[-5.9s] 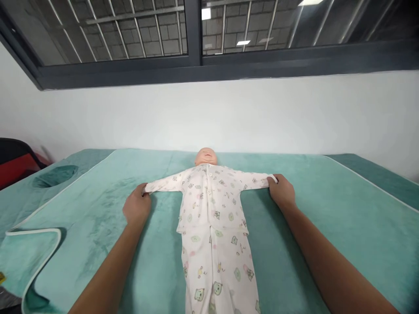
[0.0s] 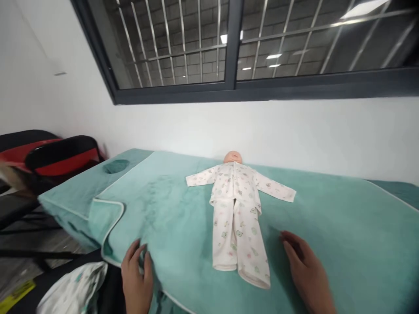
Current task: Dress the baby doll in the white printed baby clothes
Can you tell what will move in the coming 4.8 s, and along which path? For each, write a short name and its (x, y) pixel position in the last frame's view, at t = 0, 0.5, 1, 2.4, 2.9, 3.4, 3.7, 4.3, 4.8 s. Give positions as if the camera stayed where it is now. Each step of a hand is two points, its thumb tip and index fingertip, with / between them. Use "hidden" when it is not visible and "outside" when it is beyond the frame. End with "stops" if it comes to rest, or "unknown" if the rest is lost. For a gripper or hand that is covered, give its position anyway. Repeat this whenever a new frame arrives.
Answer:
white baby clothes with teal print: (73, 291) (112, 260) (155, 226) (334, 238) stops
right hand: (284, 240)/(281, 233) (278, 242)/(275, 236) (257, 240)/(252, 211) unknown

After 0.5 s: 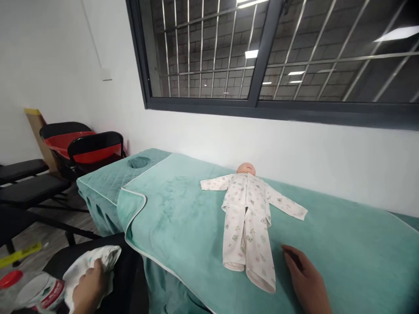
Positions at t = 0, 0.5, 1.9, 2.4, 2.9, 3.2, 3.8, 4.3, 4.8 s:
white baby clothes with teal print: (146, 238) (185, 216) (343, 262) stops
right hand: (286, 255)/(283, 249) (269, 242)/(266, 218) unknown

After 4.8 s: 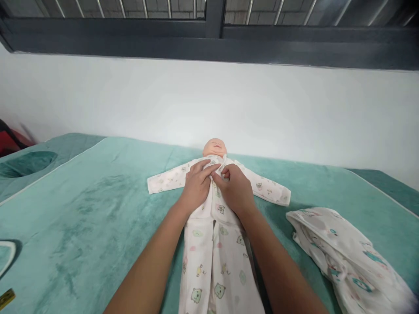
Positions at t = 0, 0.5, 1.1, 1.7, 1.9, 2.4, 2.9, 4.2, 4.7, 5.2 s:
white printed baby shirt: (214, 194) (217, 190) (214, 189) (212, 193) (212, 192) (216, 194) (216, 195) (217, 195) (241, 182) (259, 191)
left hand: (207, 176)/(221, 166) (207, 178)/(219, 167) (218, 184)/(220, 186) (217, 183)/(223, 187) (216, 184)/(220, 186) (216, 184)/(222, 187) (212, 187)/(218, 190) (219, 187)/(221, 189) (180, 164)/(177, 169) (152, 164)/(150, 172)
right hand: (215, 173)/(224, 174) (230, 172)/(231, 176) (217, 193)/(225, 198) (219, 188)/(223, 192) (222, 191)/(228, 199) (226, 187)/(226, 194) (226, 184)/(225, 191) (226, 187)/(228, 192) (252, 173)/(254, 181) unknown

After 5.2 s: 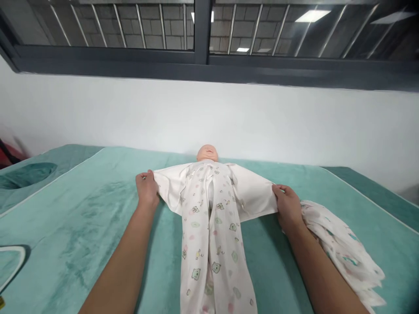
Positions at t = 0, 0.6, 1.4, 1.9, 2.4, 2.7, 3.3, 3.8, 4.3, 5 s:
baby doll with white cloth body: (209, 185) (209, 185) (209, 185) (206, 182) (207, 184) (210, 183) (218, 186) (216, 185) (218, 190) (208, 185)
white printed baby shirt: (247, 189) (255, 192) (255, 191) (178, 196) (178, 196) (178, 196) (185, 198) (181, 200) (257, 206) (254, 199)
left hand: (152, 168)/(150, 175) (186, 178)/(192, 168) (180, 173)/(181, 168) (178, 171)/(179, 176) (179, 172)/(179, 175) (177, 172)/(179, 166) (176, 179)/(178, 168) (173, 184)/(172, 172) (242, 181)/(234, 176) (234, 180)/(232, 173)

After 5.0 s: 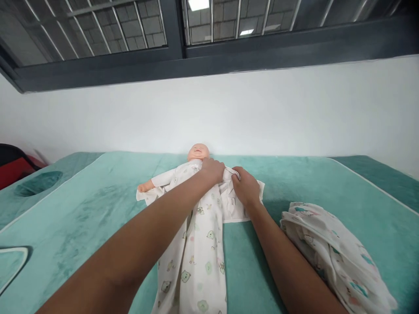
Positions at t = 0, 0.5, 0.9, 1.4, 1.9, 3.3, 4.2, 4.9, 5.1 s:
baby doll with white cloth body: (196, 185) (178, 184) (177, 185) (188, 185) stops
white printed baby shirt: (233, 200) (224, 198) (224, 198) (230, 204) stops
white printed baby pants: (195, 249) (195, 249) (195, 249) (195, 249) (187, 244) (189, 259) (188, 265) (186, 273) (184, 279)
left hand: (220, 178)/(220, 171) (195, 168)/(198, 164) (193, 170)/(197, 166) (214, 175)/(215, 168) (172, 178)/(170, 174) (160, 218)/(164, 203) (158, 236)/(152, 235) (147, 292)/(148, 282) (138, 309)/(148, 276)
right hand: (236, 175)/(232, 170) (244, 177)/(238, 172) (246, 177)/(241, 170) (245, 167)/(243, 164) (209, 186)/(208, 170) (201, 206)/(205, 201) (197, 239)/(206, 240) (192, 292)/(204, 287) (193, 296)/(197, 275)

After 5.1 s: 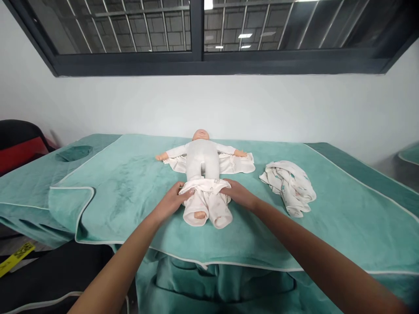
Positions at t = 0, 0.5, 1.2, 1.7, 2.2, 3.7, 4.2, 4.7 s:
baby doll with white cloth body: (202, 157) (202, 157) (202, 157) (202, 157) (205, 162) (148, 149) (145, 146) (145, 146)
white printed baby shirt: (231, 163) (231, 163) (231, 163) (231, 163) (231, 163) (231, 163) (213, 162) (204, 167)
white printed baby pants: (206, 202) (213, 225) (212, 177) (207, 173) (179, 186) (179, 186) (178, 196) (188, 167)
left hand: (194, 192)/(191, 189) (202, 217)/(208, 197) (205, 159)/(190, 156) (204, 169)/(202, 165) (171, 179)/(167, 172) unknown
right hand: (219, 192)/(218, 189) (223, 219)/(219, 213) (222, 135)/(237, 133) (206, 110)/(211, 118) (205, 139)/(207, 138) (163, 133)/(166, 132) (201, 153)/(204, 154) (200, 178)/(203, 167)

